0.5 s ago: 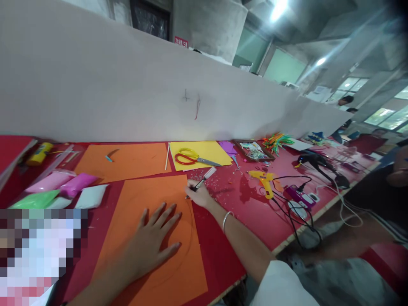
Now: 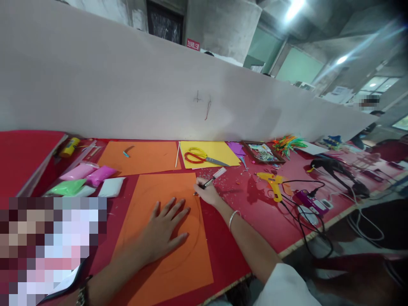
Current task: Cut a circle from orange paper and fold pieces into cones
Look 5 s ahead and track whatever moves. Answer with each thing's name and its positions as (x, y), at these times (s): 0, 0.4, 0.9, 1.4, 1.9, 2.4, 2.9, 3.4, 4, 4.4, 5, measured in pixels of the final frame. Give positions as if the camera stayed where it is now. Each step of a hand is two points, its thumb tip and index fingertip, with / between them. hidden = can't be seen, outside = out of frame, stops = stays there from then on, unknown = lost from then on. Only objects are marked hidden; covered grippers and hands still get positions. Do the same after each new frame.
right hand: (194, 185)/(200, 189) (193, 184)/(199, 189) (193, 183)/(193, 187) (195, 181)/(193, 184) (195, 182)/(193, 186) (192, 186)/(194, 188) (193, 186)/(200, 189) (192, 184)/(198, 188) (193, 186)/(199, 189) stops

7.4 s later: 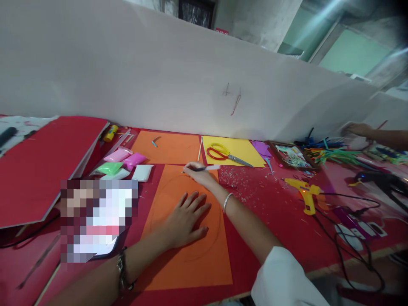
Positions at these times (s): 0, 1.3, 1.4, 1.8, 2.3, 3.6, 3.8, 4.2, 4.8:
black pen with translucent cap: (202, 169) (220, 165) (221, 167) (227, 171) (236, 179) (249, 235) (249, 247) (248, 251) (238, 242)
left hand: (206, 229)/(211, 206) (206, 228)/(211, 206) (206, 228)/(211, 206) (206, 228)/(211, 206) (207, 228)/(211, 206) (209, 226)/(212, 205) (206, 218)/(207, 199) (119, 210)/(119, 187) (160, 258)/(170, 226)
right hand: (185, 167)/(187, 172) (206, 167)/(207, 174) (207, 168)/(209, 174) (213, 172)/(214, 178) (220, 180)/(223, 188) (222, 239)/(223, 245) (220, 227)/(214, 227) (225, 225)/(218, 225) (230, 223)/(226, 216)

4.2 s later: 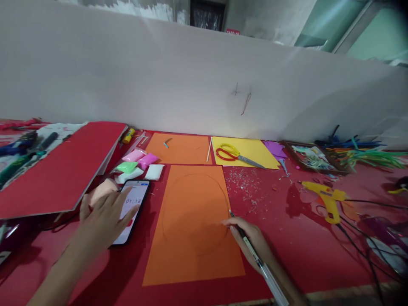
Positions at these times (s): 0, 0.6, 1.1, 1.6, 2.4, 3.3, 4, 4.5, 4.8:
orange paper sheet with drawn circle: (194, 218) (198, 218) (197, 215) (219, 209) (217, 209) stops
black pen with translucent cap: (256, 257) (247, 247) (241, 240) (263, 226) (241, 203) (209, 192) stops
left hand: (133, 206)/(134, 184) (168, 254)/(178, 224) (173, 249)/(179, 222) (181, 254)/(191, 226) unknown
right hand: (232, 227)/(225, 227) (238, 226)/(234, 218) (230, 227)/(238, 217) (253, 211)/(258, 208) (218, 185)/(215, 184) (194, 188)/(195, 198) (194, 196)/(197, 206) (194, 194)/(196, 205) (195, 188)/(196, 198)

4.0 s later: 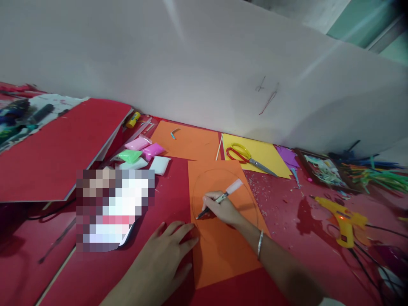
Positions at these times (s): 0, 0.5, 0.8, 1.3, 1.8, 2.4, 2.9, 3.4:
orange paper sheet with drawn circle: (224, 216) (224, 216) (224, 216) (224, 216) (224, 216) (224, 216) (230, 230) (230, 229)
black pen with translucent cap: (220, 199) (220, 199) (222, 196) (220, 187) (228, 173) (249, 173) (215, 176) (195, 162)
left hand: (182, 259)/(203, 240) (183, 260)/(205, 239) (183, 259)/(205, 239) (184, 263)/(203, 242) (182, 265)/(202, 241) (181, 265)/(202, 241) (207, 297)/(224, 280) (212, 305)/(226, 277)
right hand: (203, 198)/(205, 211) (203, 197)/(204, 209) (205, 190)/(204, 201) (204, 181)/(204, 191) (214, 166)/(213, 174) (234, 161)/(233, 162) (224, 169)/(217, 167) (233, 176)/(234, 170)

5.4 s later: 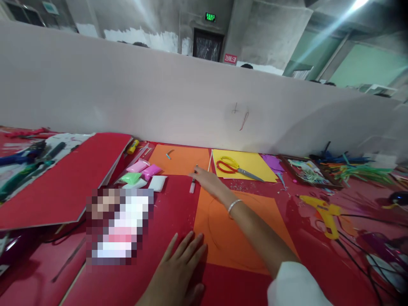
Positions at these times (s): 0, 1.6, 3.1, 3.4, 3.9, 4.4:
black pen with translucent cap: (193, 183) (249, 185) (232, 210) (190, 167) (187, 171) (187, 171)
left hand: (192, 284)/(210, 247) (215, 258)/(210, 278) (205, 250)/(206, 227) (196, 257)/(198, 231) (194, 247)/(195, 219) (189, 238)/(192, 213)
right hand: (201, 179)/(192, 177) (275, 167)/(244, 173) (243, 184)/(235, 204) (193, 169)/(189, 167) (214, 182)/(209, 177) (235, 200)/(229, 191)

